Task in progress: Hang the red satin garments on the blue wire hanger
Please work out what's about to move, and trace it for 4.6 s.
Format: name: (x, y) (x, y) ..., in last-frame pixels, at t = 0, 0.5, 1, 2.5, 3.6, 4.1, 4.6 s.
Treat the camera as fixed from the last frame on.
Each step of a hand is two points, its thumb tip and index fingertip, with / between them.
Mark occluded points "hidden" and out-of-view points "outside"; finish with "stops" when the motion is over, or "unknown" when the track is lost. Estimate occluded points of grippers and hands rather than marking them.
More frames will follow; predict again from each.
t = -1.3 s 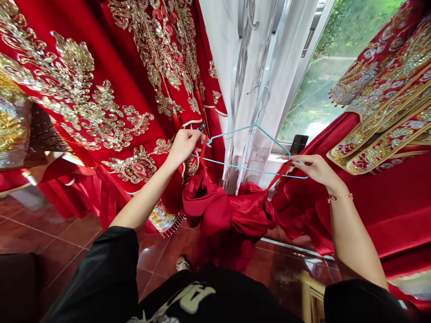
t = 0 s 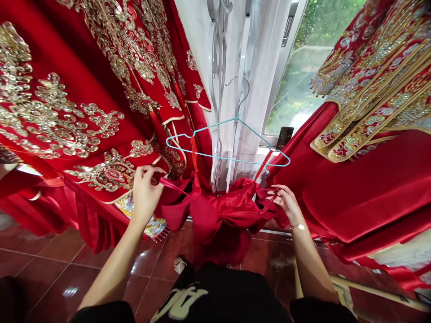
red satin dress: (219, 215) (221, 214) (226, 205) (226, 204) (224, 198) (229, 201) (230, 201)
left hand: (165, 179)/(166, 175) (162, 157)/(155, 157) (181, 143)/(172, 133) (174, 165)/(179, 157) (223, 127)/(211, 125) (214, 130)/(222, 127) (212, 129)/(221, 126)
right hand: (274, 192)/(273, 189) (281, 181)/(309, 163) (291, 155)/(320, 123) (306, 167)/(301, 153) (291, 162)/(283, 162) (294, 160)/(288, 164) (272, 141)/(269, 149)

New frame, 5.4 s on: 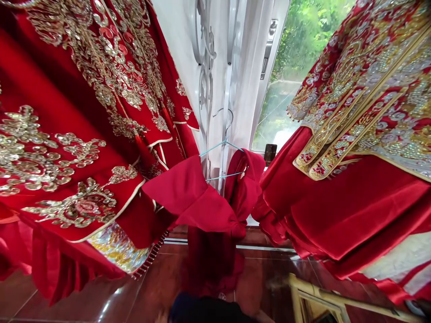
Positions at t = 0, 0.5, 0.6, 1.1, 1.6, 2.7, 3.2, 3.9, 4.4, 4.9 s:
red satin dress: (214, 215) (214, 215) (214, 215) (211, 219) (208, 218) (215, 223) (213, 217) (212, 254) (230, 261) (229, 265)

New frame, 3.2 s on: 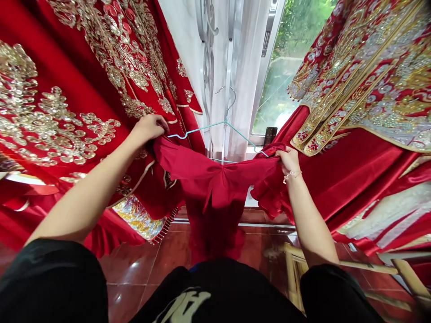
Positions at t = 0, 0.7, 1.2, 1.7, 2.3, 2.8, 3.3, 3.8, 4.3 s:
red satin dress: (217, 193) (218, 222) (233, 227) (232, 229) (227, 228) (230, 217) (231, 221) (231, 223) (226, 225)
left hand: (160, 130)/(167, 129) (173, 207)/(183, 207) (185, 219)/(184, 218) (195, 231)/(198, 228) (190, 223)/(191, 222) unknown
right hand: (274, 153)/(278, 152) (263, 193)/(267, 192) (274, 201)/(282, 204) (262, 202)/(271, 206) (258, 200)/(267, 205) (263, 192)/(271, 196) (259, 192)/(267, 195) (259, 196)/(266, 199) (259, 202)/(266, 205)

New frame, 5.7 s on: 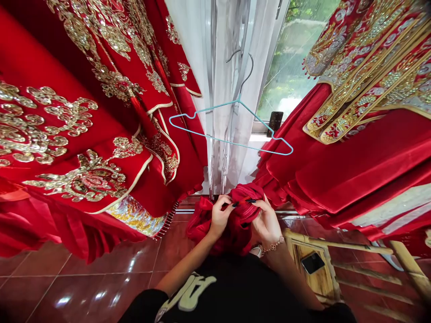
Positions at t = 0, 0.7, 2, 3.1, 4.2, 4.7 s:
red satin dress: (232, 223) (222, 233) (238, 216) (247, 205) (214, 214) (202, 214)
left hand: (235, 201)/(229, 208) (236, 210)/(230, 219) (176, 216)/(179, 198) (184, 204)/(185, 191) (151, 152)/(158, 151) (145, 114)/(155, 123)
right hand: (252, 202)/(256, 196) (244, 205)/(239, 201) (291, 170)/(296, 157) (301, 158)/(303, 149) (276, 147)/(266, 147) (276, 147)/(265, 148)

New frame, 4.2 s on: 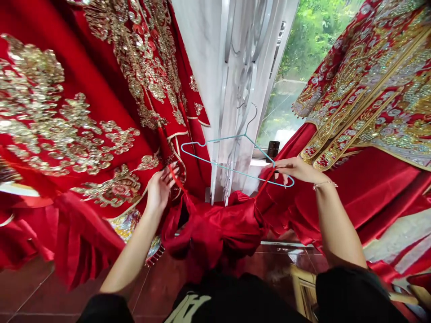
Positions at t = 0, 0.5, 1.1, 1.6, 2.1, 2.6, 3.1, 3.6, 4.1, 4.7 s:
red satin dress: (217, 233) (205, 233) (217, 233) (224, 228) (222, 229) (223, 228) (223, 228) (224, 221) (231, 218) (228, 217)
left hand: (167, 172)/(172, 171) (167, 141)/(173, 148) (187, 136)/(187, 141) (192, 222)/(192, 225) (186, 221)/(181, 222) (175, 203)/(176, 199) (176, 194)/(176, 192) (177, 169)/(170, 168) (174, 175)/(169, 171) (180, 165)/(172, 160)
right hand: (273, 172)/(265, 172) (274, 172)/(265, 173) (272, 173)/(264, 169) (262, 213)/(259, 206) (270, 212)/(269, 208) (269, 214)/(267, 206) (277, 210)/(274, 203) (283, 186)/(313, 168) (276, 171)/(288, 136) (285, 168)/(278, 166)

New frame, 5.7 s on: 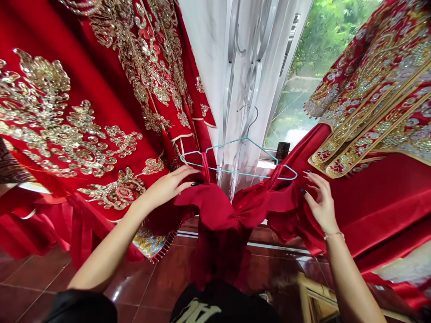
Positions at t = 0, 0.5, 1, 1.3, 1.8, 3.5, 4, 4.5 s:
red satin dress: (226, 218) (224, 212) (224, 209) (227, 210) (232, 211) (227, 204) stops
left hand: (194, 182)/(201, 175) (180, 176)/(172, 174) (211, 137)/(202, 139) (226, 149)/(234, 137) (223, 145)/(237, 139) unknown
right hand: (304, 190)/(307, 173) (296, 167)/(285, 158) (295, 169)/(284, 161) (289, 175)/(279, 166) (297, 194)/(288, 179) unknown

